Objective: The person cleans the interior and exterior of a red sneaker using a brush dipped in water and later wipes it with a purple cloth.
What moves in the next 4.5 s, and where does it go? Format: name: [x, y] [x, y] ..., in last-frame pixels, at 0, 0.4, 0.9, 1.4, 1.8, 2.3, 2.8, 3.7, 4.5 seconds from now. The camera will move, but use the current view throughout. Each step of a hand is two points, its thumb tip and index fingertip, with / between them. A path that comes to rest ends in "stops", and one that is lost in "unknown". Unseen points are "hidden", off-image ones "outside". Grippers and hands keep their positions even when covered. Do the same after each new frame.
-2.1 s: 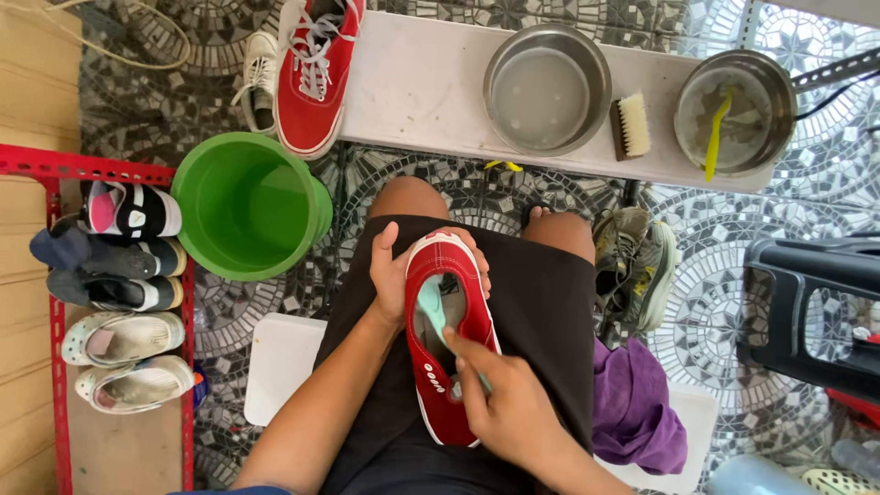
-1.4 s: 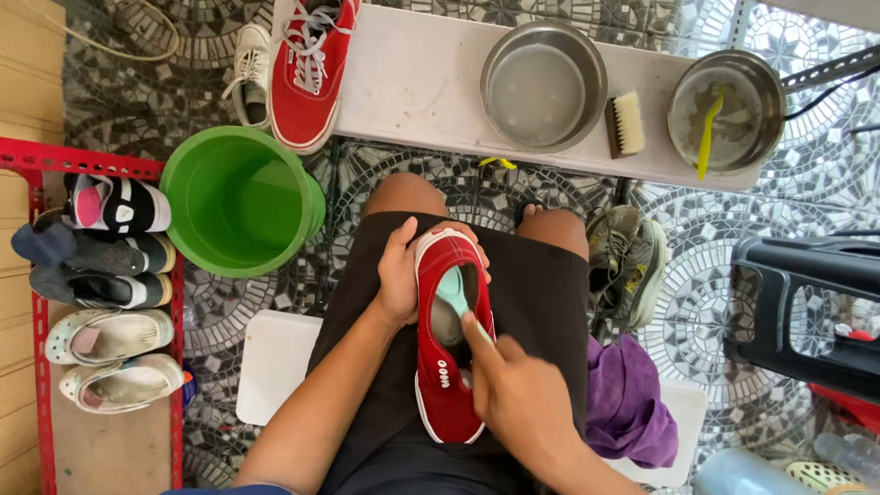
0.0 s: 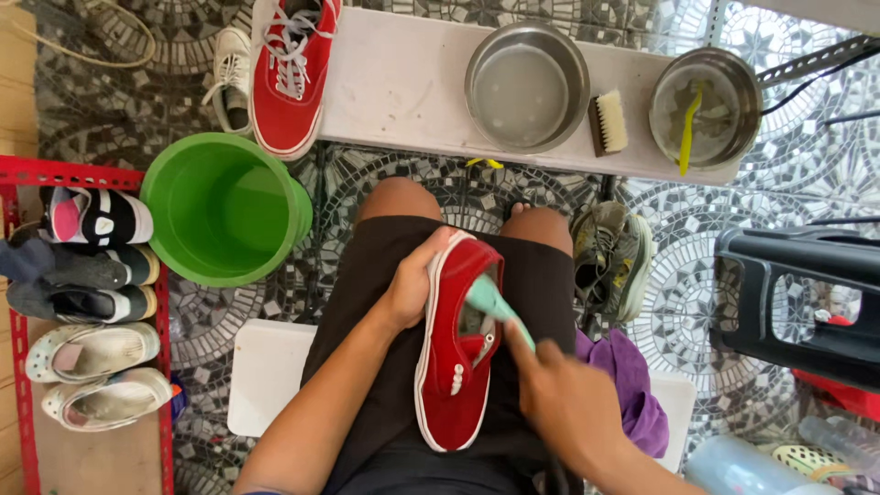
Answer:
mint green long-handled brush: [524, 334] [525, 355] [544, 338] [549, 337] [554, 334] [559, 316] [570, 294] [524, 313] [576, 387]
left hand: [447, 229]/[485, 254] [448, 231]/[463, 259] [460, 237]/[480, 253] [457, 238]/[473, 241] [465, 235]/[473, 230] [464, 236]/[470, 230] [475, 232]/[496, 246] [462, 227]/[482, 263] [462, 230]/[479, 264]
right hand: [530, 374]/[510, 321] [528, 381]/[510, 346] [548, 355]/[525, 335] [564, 359]/[554, 361] [565, 349]/[554, 348] [578, 336]/[567, 336] [586, 313]/[564, 304] [481, 343]/[481, 313] [556, 411]/[543, 406]

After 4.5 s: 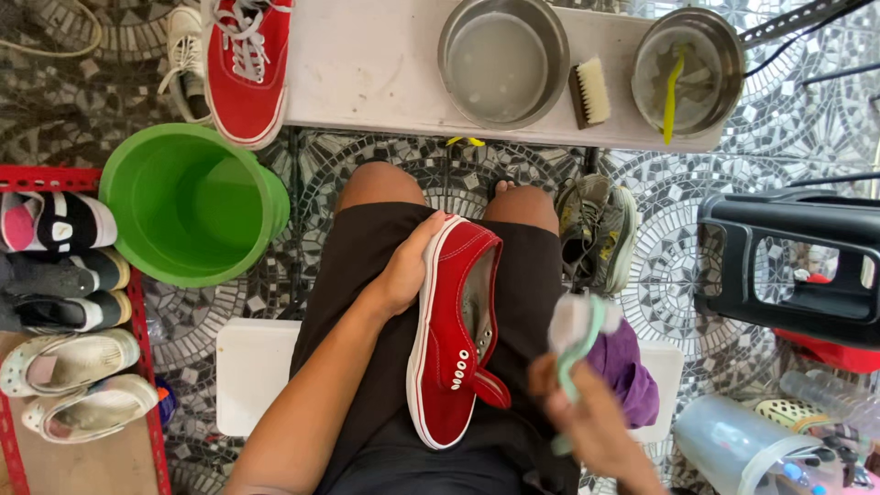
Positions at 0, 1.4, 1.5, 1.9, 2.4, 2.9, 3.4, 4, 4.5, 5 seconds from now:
red sneaker without laces: [454, 331] [456, 331] [458, 333] [456, 334] [455, 334] [456, 337] [456, 338] [449, 330] [439, 328] [435, 332]
mint green long-handled brush: [568, 366] [535, 266] [537, 256] [531, 266] [542, 274] [550, 246] [550, 256] [569, 268] [619, 255] [726, 135]
left hand: [443, 215]/[462, 249] [456, 211]/[465, 248] [457, 209]/[467, 248] [455, 217]/[464, 253] [458, 205]/[468, 242] [470, 205]/[477, 238] [459, 207]/[476, 227] [430, 210]/[464, 212] [407, 212]/[464, 226] [395, 217]/[451, 238]
right hand: [549, 392]/[537, 388] [508, 284]/[509, 292] [508, 276]/[506, 279] [503, 289]/[500, 293] [510, 302]/[506, 296] [531, 263]/[518, 263] [522, 274]/[520, 283] [537, 291]/[530, 286] [617, 279]/[616, 261] [723, 172]/[720, 150]

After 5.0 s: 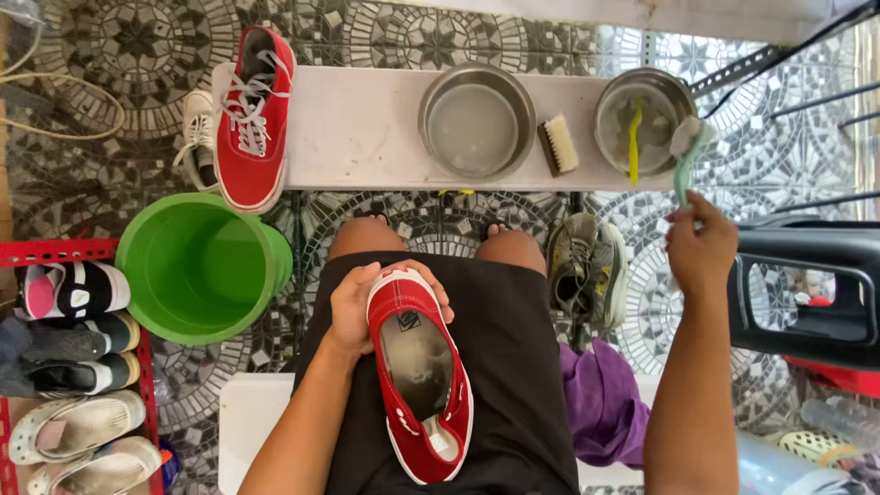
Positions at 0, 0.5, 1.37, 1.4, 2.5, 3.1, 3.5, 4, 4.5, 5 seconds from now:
mint green long-handled brush: [683, 177] [661, 162] stops
purple cloth: [604, 406] [604, 406] [628, 419] [625, 420] [508, 428] [504, 406] [507, 395] [518, 390] [510, 383] [517, 348]
left hand: [379, 269]/[433, 286] [376, 265]/[427, 282] [397, 267]/[438, 281] [397, 268]/[439, 281] [401, 262]/[440, 277] [411, 274]/[447, 286] [409, 263]/[444, 276] [426, 281]/[456, 293] [428, 285]/[460, 299] [444, 263]/[457, 281]
right hand: [688, 210]/[683, 190] [665, 180]/[663, 166] [600, 375]/[626, 357] [581, 387]/[619, 359] [352, 429]/[397, 310] [366, 459]/[416, 357] [343, 410]/[397, 305] [405, 493]/[450, 443] [385, 461]/[429, 450] [434, 446]/[461, 369]

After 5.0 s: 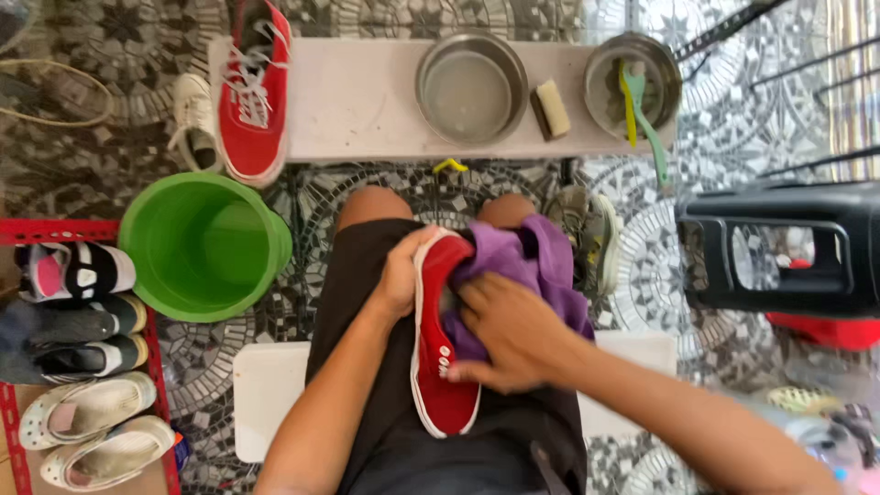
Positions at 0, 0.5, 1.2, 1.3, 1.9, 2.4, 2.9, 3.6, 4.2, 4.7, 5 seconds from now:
mint green long-handled brush: [646, 125] [646, 125] [646, 125] [646, 125] [646, 125] [646, 125] [646, 125] [650, 123] [682, 119] [665, 131] [676, 116]
purple cloth: [525, 282] [526, 287] [549, 314] [583, 353] [605, 351] [609, 358] stops
left hand: [450, 221]/[463, 239] [462, 220]/[471, 247] [431, 223]/[461, 238] [429, 226]/[462, 239] [416, 223]/[455, 242] [417, 225]/[456, 240] [425, 227]/[460, 242] [416, 224]/[458, 236] stops
right hand: [448, 384]/[470, 318] [474, 347]/[487, 280] [614, 350]/[581, 362] [689, 376]/[672, 371] [577, 381]/[593, 368] [455, 381]/[454, 362] [479, 441]/[486, 442] [642, 155]/[663, 147] [686, 155]/[691, 145] [675, 160]/[677, 156] [674, 147]/[663, 150]

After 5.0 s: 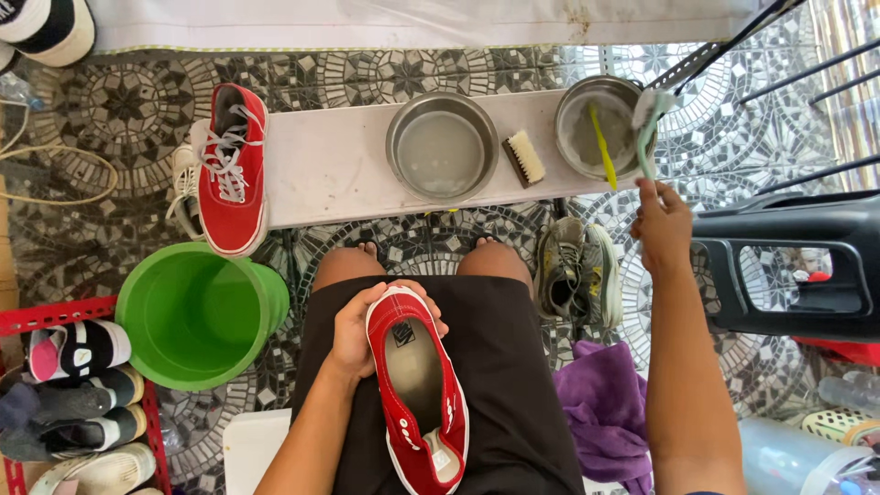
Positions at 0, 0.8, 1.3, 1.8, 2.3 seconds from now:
mint green long-handled brush: [643, 153] [709, 128] [677, 139] [675, 141] [485, 163]
right hand: [648, 181]/[638, 184] [670, 122]/[667, 128] [648, 131]/[649, 133] [651, 125]/[651, 129] [459, 163]/[461, 156]

